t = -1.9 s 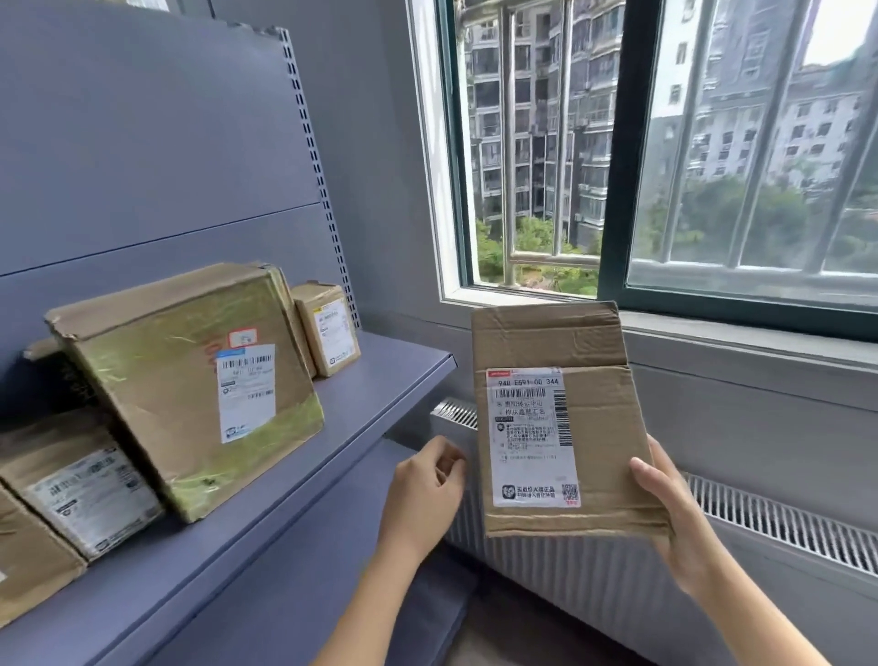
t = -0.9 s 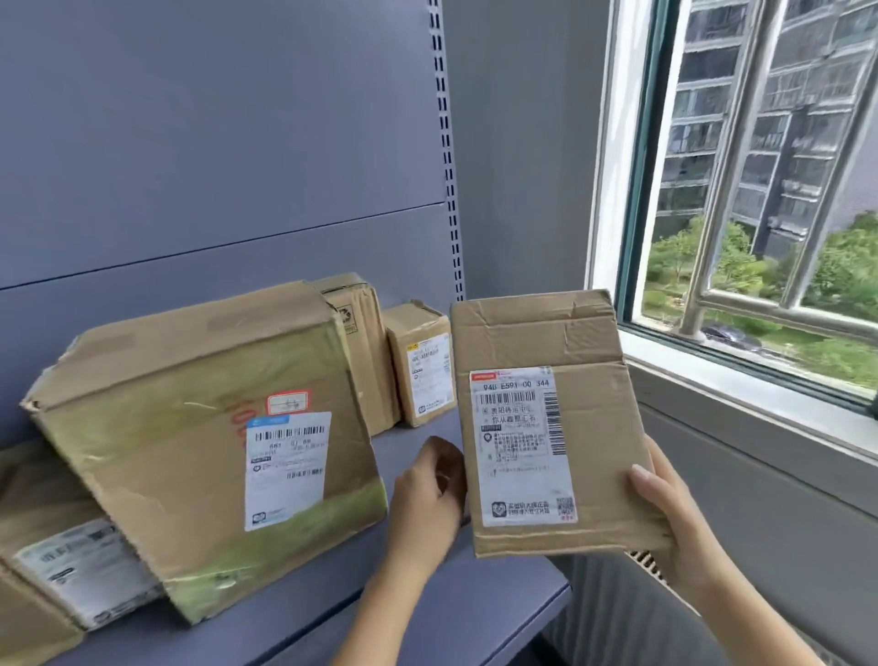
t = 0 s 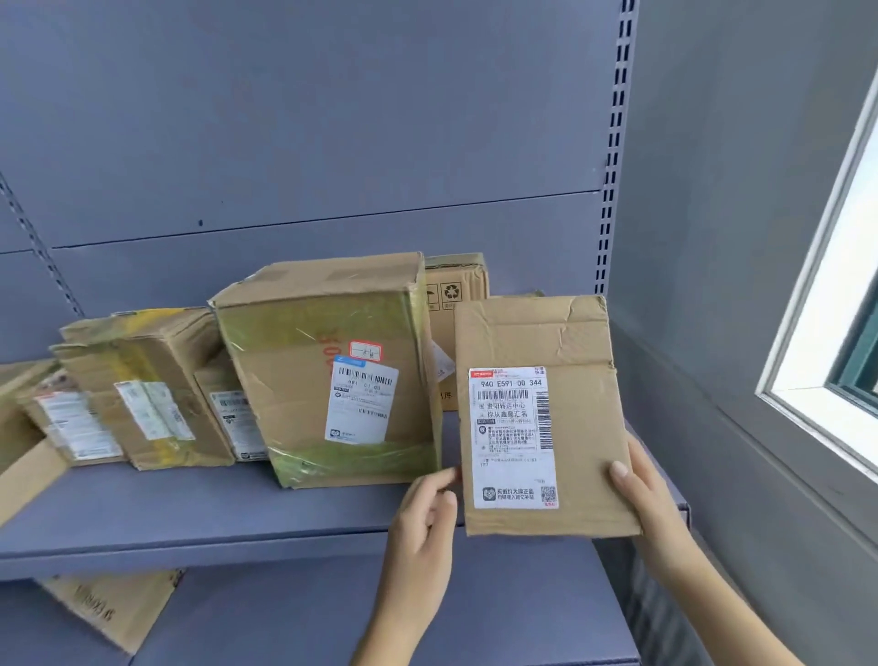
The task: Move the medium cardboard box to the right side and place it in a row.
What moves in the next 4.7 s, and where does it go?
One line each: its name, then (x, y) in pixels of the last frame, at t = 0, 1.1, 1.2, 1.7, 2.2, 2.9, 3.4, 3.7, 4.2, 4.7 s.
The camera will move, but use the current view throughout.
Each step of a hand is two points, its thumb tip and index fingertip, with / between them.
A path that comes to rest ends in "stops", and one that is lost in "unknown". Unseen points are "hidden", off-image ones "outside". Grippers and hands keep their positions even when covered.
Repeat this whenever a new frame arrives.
cardboard box with red-tabbed shipping label: (543, 415) (516, 405) (514, 404) (502, 388) (492, 375) (492, 373) (491, 374) (491, 379) stops
left hand: (453, 487)/(471, 469) (528, 563)/(495, 478) (527, 557)/(494, 476) (514, 524)/(482, 462) (503, 483)/(485, 439) (487, 487)/(460, 433) (491, 480)/(449, 422) (473, 486)/(444, 436) (480, 491)/(449, 442) (310, 521)/(294, 471)
right hand: (605, 464)/(582, 417) (555, 502)/(553, 448) (552, 501)/(551, 446) (537, 505)/(525, 461) (519, 490)/(512, 461) (518, 486)/(516, 465) (521, 480)/(520, 463) (516, 487)/(521, 472) (502, 508)/(498, 448) (344, 513)/(344, 459)

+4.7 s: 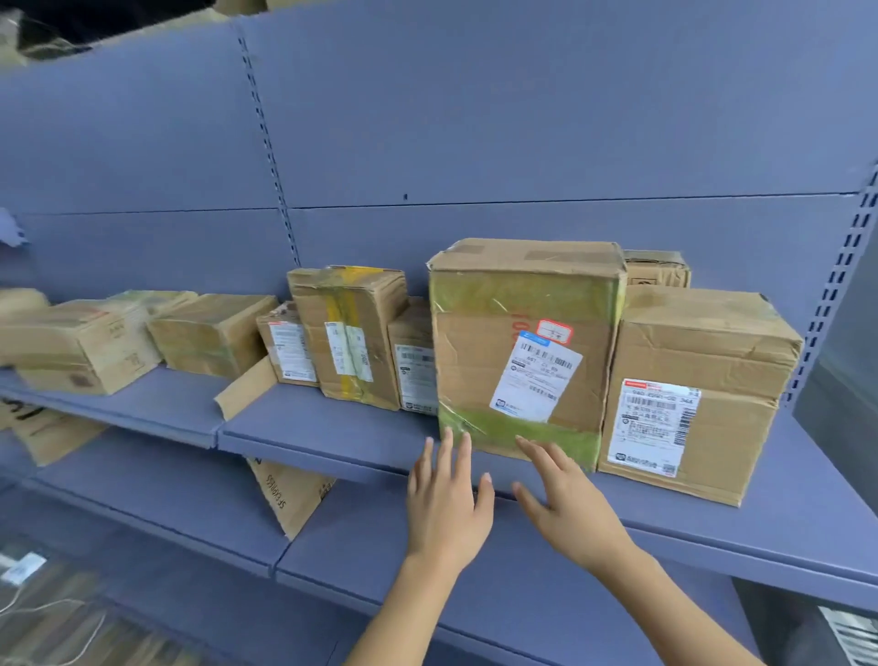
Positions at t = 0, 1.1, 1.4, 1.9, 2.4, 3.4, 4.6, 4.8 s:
cardboard box with green and blue icons: (154, 302) (154, 302) (154, 302) (154, 302) (154, 302) (164, 307) (153, 253) (152, 245)
left hand: (487, 475)/(464, 428) (25, 453)/(31, 451) (31, 371)/(37, 372) (105, 298)/(112, 298) (151, 281)/(157, 275) (107, 278)/(107, 279) (66, 241)/(91, 243) (62, 240)/(94, 236)
right hand: (512, 477)/(515, 429) (63, 447)/(64, 422) (81, 362)/(79, 350) (142, 292)/(146, 283) (164, 283)/(181, 278) (159, 308)/(175, 286) (139, 252)/(159, 247) (150, 260)/(156, 244)

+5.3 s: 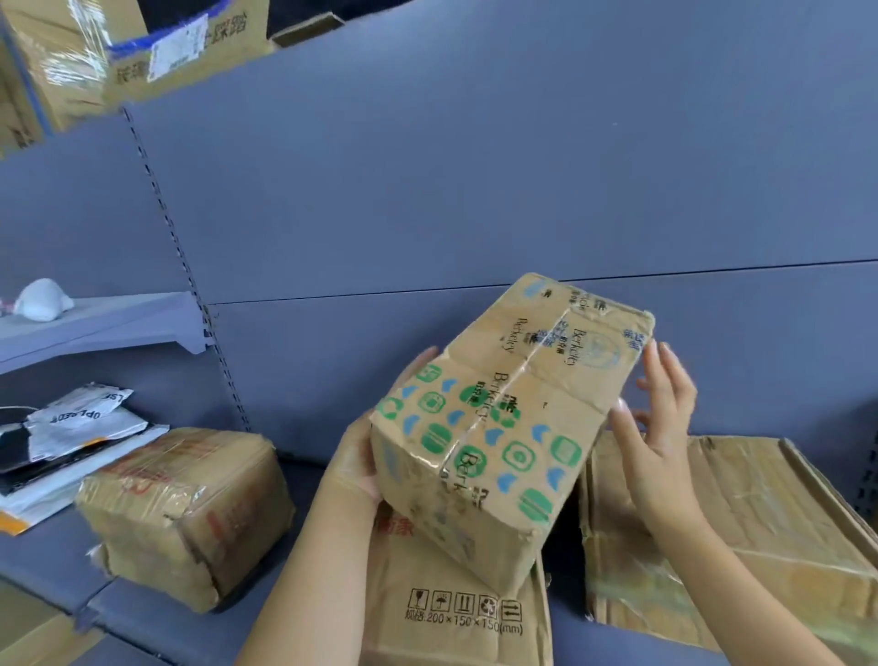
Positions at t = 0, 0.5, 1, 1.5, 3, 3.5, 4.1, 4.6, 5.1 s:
cardboard box with green and blue icons: (508, 423) (544, 420) (565, 379) (600, 370) hidden hidden hidden hidden hidden
left hand: (403, 381)/(437, 360) (457, 388)/(463, 330) (483, 358)/(547, 374) (581, 409)/(560, 366) unknown
right hand: (614, 397)/(653, 335) (660, 436)/(565, 402) (651, 352)/(588, 356) (746, 480)/(688, 345) unknown

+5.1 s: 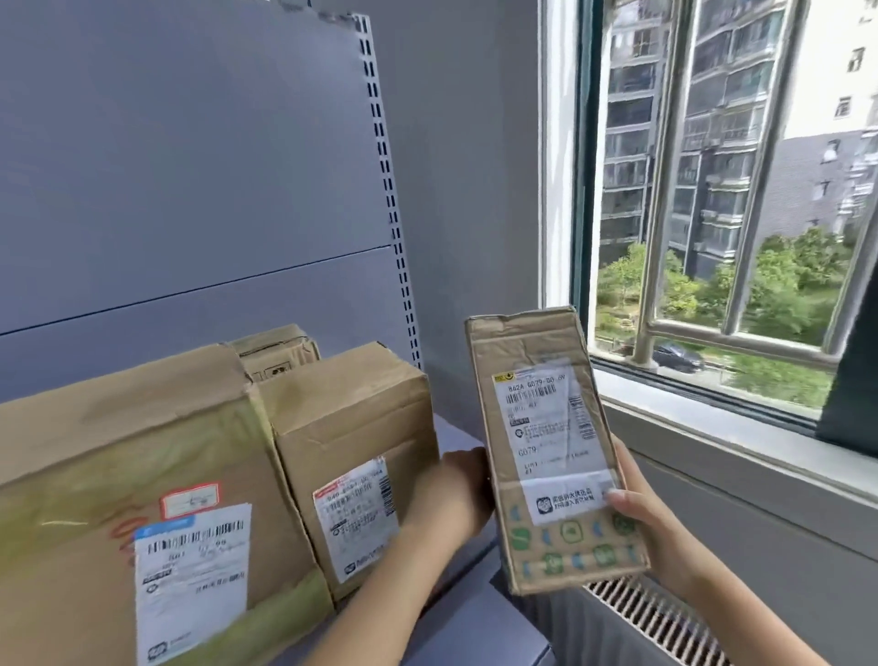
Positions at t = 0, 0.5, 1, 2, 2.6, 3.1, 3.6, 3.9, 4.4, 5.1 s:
cardboard box with green and blue icons: (551, 449) (528, 398) (492, 403) (471, 398) (473, 389) (465, 396) (474, 395) (478, 393) (484, 390) hidden
left hand: (478, 474)/(481, 478) (475, 451)/(488, 436) (467, 465)/(468, 461) (448, 476)/(452, 474) (490, 455)/(457, 410) (480, 471)/(447, 422) (478, 488)/(451, 426) (476, 475)/(455, 415) (401, 463)/(347, 411) unknown
right hand: (605, 513)/(583, 422) (562, 429)/(528, 376) (517, 448)/(494, 400) (488, 453)/(472, 401) (489, 466)/(472, 410) (499, 501)/(466, 440) (500, 500)/(477, 434) (500, 483)/(479, 428) (420, 467)/(404, 423) unknown

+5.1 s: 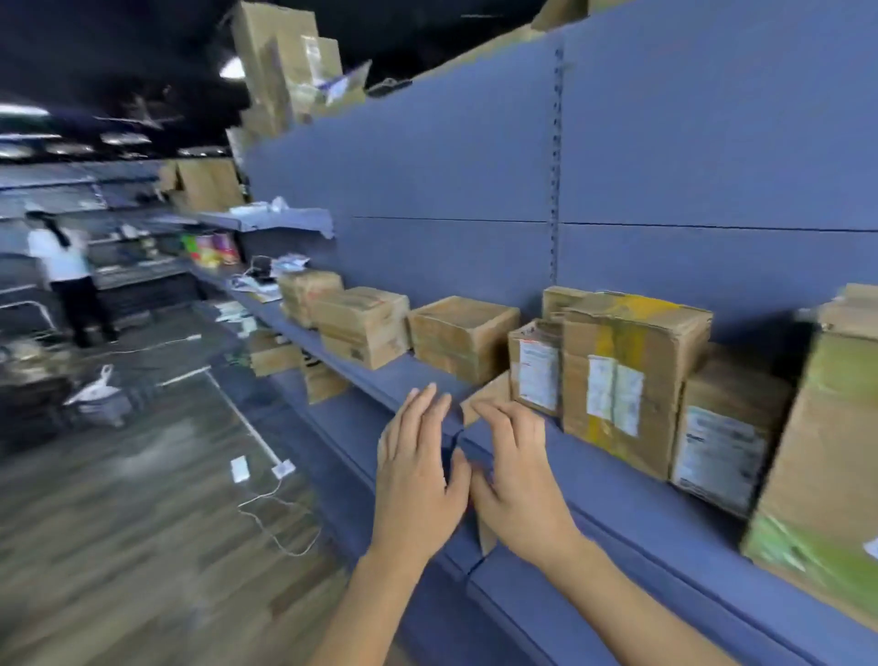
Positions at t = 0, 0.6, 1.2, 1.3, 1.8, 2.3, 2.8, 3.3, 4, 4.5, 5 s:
worn cardboard box with label marked 69: (462, 336) (462, 336) (462, 336) (462, 336) (462, 336) (462, 335) (459, 332) (454, 328) (430, 303) (441, 323) (434, 301)
left hand: (459, 445)/(449, 390) (319, 401)/(315, 378) (356, 330)/(358, 314) (373, 324)/(376, 312) (419, 317)/(430, 298) (422, 336)/(428, 320) (425, 337)/(417, 309) (402, 329)/(408, 312) (390, 297)/(401, 283) (383, 313)/(400, 300) (378, 284)/(386, 261)
right hand: (472, 455)/(468, 401) (331, 401)/(324, 363) (375, 323)/(374, 309) (395, 321)/(393, 306) (428, 331)/(447, 308) (431, 329)/(451, 309) (428, 324)/(455, 325) (440, 322)/(458, 318) (408, 315)/(451, 288) (439, 303)/(473, 298) (421, 301)/(471, 304)

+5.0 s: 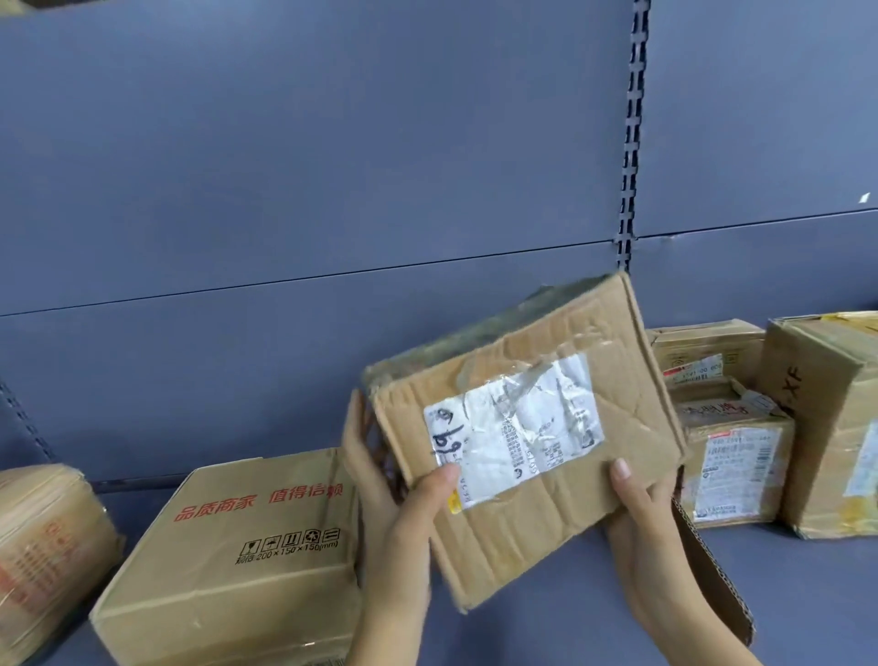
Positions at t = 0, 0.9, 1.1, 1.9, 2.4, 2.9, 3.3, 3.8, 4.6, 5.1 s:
worn cardboard box with label marked 69: (524, 437) (493, 515) (480, 510) (534, 524) outside outside outside outside outside outside
left hand: (459, 472)/(385, 394) (506, 511)/(504, 395) (490, 499)/(432, 382) (490, 487)/(461, 373) outside outside outside outside outside outside/(854, 520)
right hand: (612, 462)/(628, 412) (539, 540)/(545, 455) (519, 541)/(540, 467) (636, 526)/(620, 471) outside outside outside outside outside outside

